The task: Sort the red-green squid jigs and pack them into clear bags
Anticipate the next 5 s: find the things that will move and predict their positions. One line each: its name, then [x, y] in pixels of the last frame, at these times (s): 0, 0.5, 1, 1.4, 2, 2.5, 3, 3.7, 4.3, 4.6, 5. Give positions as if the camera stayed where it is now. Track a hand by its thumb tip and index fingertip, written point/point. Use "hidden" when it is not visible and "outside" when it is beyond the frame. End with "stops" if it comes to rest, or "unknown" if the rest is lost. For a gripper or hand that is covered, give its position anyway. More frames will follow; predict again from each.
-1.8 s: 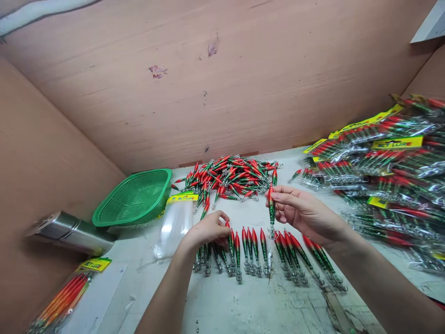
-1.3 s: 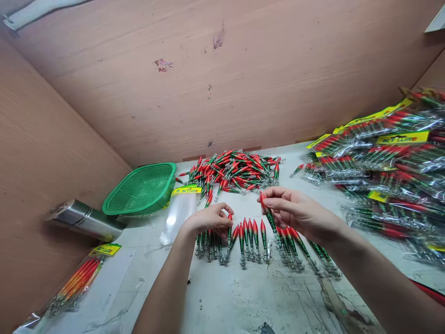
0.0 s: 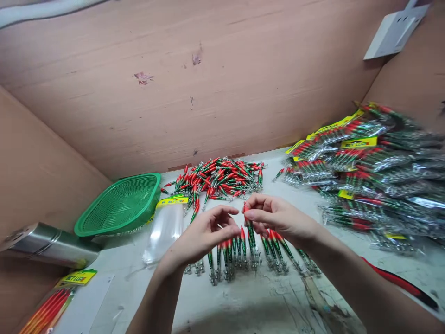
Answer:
red and black pliers: [389, 276] [389, 276] [409, 292] [371, 302] [337, 292] [316, 284] [389, 277] [415, 282] [400, 280] [393, 279] [384, 277]
red-green squid jig: [249, 225] [266, 248] [290, 246] [298, 252] [294, 258] [281, 250] [274, 239] [314, 239] stops
red-green squid jig: hidden hidden hidden hidden hidden hidden hidden hidden hidden [214, 193] [229, 197]
red-green squid jig: hidden hidden hidden hidden hidden hidden hidden hidden [262, 175] [266, 173] [275, 166]
left hand: [239, 230]/[235, 218] [267, 236]/[251, 243] [287, 249]/[278, 252] [301, 262]/[287, 267] [306, 274]/[305, 260] [292, 261]/[294, 269] [282, 250]/[288, 249] [281, 217]/[292, 214] [208, 195]/[216, 196] [213, 197]/[218, 198] [232, 199]/[235, 200]
right hand: [246, 215]/[249, 213] [334, 229]/[344, 239] [393, 302]/[388, 307] [350, 307]/[342, 317] [329, 303]/[322, 313] [307, 292]/[302, 302] [377, 285]/[375, 296] [414, 284]/[418, 291] [256, 173]/[259, 173] [261, 168]/[263, 169] [270, 162]/[272, 164]

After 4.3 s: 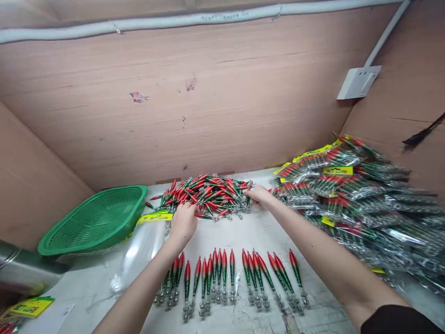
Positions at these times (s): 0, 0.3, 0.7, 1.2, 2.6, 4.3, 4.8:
red and black pliers: [371, 322] [364, 321] [355, 320] [355, 320] [355, 320] [355, 320] [392, 331]
red-green squid jig: hidden [197, 213] [210, 218] [238, 228] [199, 233] hidden hidden
red-green squid jig: [248, 195] [252, 193] [260, 188] [244, 231] [253, 232] [234, 265] [233, 273]
left hand: [190, 214]/[199, 215] [195, 216]/[200, 218] [213, 221]/[217, 222] [237, 233]/[238, 220] [204, 237]/[205, 232] [244, 271]/[241, 253] [243, 273]/[237, 264]
right hand: [242, 192]/[245, 192] [247, 188]/[250, 188] [255, 183]/[257, 185] [239, 228]/[245, 230] [254, 230]/[246, 218] [310, 280]/[319, 279] outside

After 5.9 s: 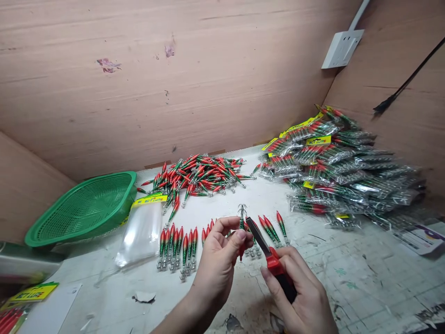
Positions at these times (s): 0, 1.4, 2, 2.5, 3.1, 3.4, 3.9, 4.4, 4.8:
red and black pliers: [274, 263] [262, 265] [259, 266] [258, 265] [257, 266] [258, 267] [259, 265] [310, 240] [330, 244]
red-green squid jig: [242, 234] [242, 241] [241, 240] [241, 238] [241, 238] [242, 239] [243, 237] [215, 210] [195, 238]
left hand: [246, 229]/[239, 223] [253, 240]/[236, 231] [253, 239]/[238, 231] [252, 238]/[237, 229] [253, 239]/[237, 233] [254, 241]/[239, 234] [254, 238]/[243, 231] [218, 212]/[214, 205] [198, 235]/[204, 243]
right hand: [267, 270]/[268, 279] [258, 272]/[258, 280] [257, 274]/[256, 276] [257, 274]/[256, 273] [257, 274]/[255, 268] [259, 274]/[254, 269] [260, 272]/[259, 288] [306, 247]/[311, 255] [323, 249]/[342, 256]

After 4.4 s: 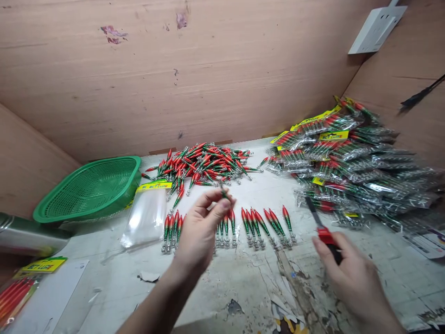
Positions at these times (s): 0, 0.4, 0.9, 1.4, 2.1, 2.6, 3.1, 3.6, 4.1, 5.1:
red and black pliers: [325, 237] [341, 241] [342, 233] stops
red-green squid jig: [226, 199] [201, 226] hidden hidden hidden hidden hidden hidden hidden hidden
red-green squid jig: hidden hidden hidden [179, 189] [158, 192] [214, 189] [227, 200] [224, 197] [232, 212] hidden
red-green squid jig: hidden hidden hidden [247, 168] [264, 167] [247, 188] [240, 191] [239, 195] [248, 188] [236, 209]
red-green squid jig: hidden hidden hidden hidden hidden hidden [253, 192] [252, 198] [260, 192] [252, 206]
left hand: [229, 202]/[225, 194] [204, 223]/[209, 232] [187, 197]/[192, 195] [178, 197]/[177, 196] [169, 189]/[160, 186] [216, 188]/[215, 179] [227, 198]/[227, 191] [229, 200]/[225, 188] [241, 209]/[233, 194] [234, 196]/[234, 193]
right hand: [314, 243]/[318, 252] [328, 246]/[348, 254] [287, 207]/[290, 211] [247, 169]/[248, 166] [262, 170]/[262, 169] [244, 185]/[247, 182] [238, 180]/[243, 194] [239, 193]/[237, 199] [247, 185]/[241, 192] [231, 205]/[239, 213]

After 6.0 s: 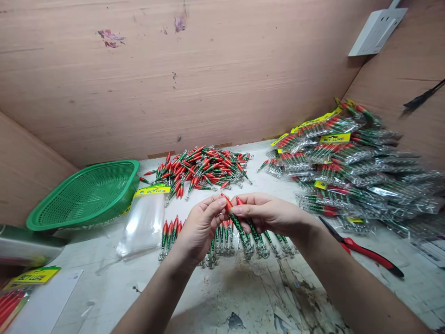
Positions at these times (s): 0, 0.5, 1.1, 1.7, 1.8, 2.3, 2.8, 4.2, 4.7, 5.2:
red and black pliers: [349, 245] [349, 245] [349, 245] [353, 248] [358, 250] [302, 259] [290, 256] [364, 251] [364, 255] [364, 255]
red-green squid jig: [235, 218] [220, 203] [233, 208] [244, 215] [245, 214] [254, 221] [255, 223] [256, 215] [287, 231] hidden
red-green squid jig: [251, 225] [284, 208] [306, 225] [300, 223] [300, 223] [300, 223] [300, 223] [300, 223] [300, 223] [301, 227]
bunch of red-green squid jigs: [267, 243] [267, 243] [267, 243] [267, 243] [267, 243] [267, 243] [267, 243] [267, 243] [267, 243] [306, 237]
left hand: [231, 200]/[231, 207] [213, 191]/[212, 190] [231, 212]/[238, 208] [240, 223]/[246, 217] [242, 222]/[248, 217] [258, 226]/[258, 221] [267, 236]/[256, 218] [262, 221]/[259, 216] [292, 219]/[303, 228] [294, 227]/[299, 233]
right hand: [230, 208]/[238, 218] [264, 181]/[257, 194] [289, 210]/[295, 219] [350, 260]/[356, 263] [355, 259]/[356, 262] [287, 266]/[287, 274] [278, 264]/[276, 270] [357, 256]/[362, 263] [326, 236]/[315, 235] [309, 232]/[293, 234]

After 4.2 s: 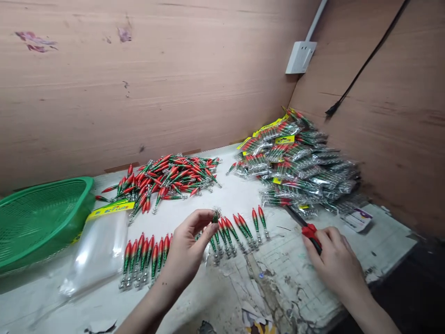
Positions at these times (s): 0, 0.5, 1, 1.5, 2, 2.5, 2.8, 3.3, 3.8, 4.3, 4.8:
red-green squid jig: [215, 219] [248, 228] hidden hidden hidden hidden hidden hidden hidden hidden hidden
bunch of red-green squid jigs: [233, 231] [233, 231] [251, 234] [244, 232] [243, 233] [240, 233] [236, 230] [224, 224] [215, 216] [217, 213] [214, 211]
left hand: [220, 224]/[218, 219] [251, 216]/[260, 222] [256, 222]/[261, 227] [240, 222]/[247, 223] [249, 274]/[250, 229] [248, 253]/[241, 222] [241, 246]/[238, 220] [259, 249]/[251, 216] [250, 236]/[240, 208] [252, 222]/[246, 202] [214, 255]/[221, 234]
right hand: [303, 237]/[308, 243] [280, 225]/[273, 226] [270, 224]/[257, 229] [260, 222]/[256, 223] [250, 221]/[252, 219] [248, 253]/[235, 218] [247, 251]/[233, 216] [270, 236]/[272, 232] [268, 233]/[270, 233] [257, 220]/[256, 219] [238, 218]/[234, 211]

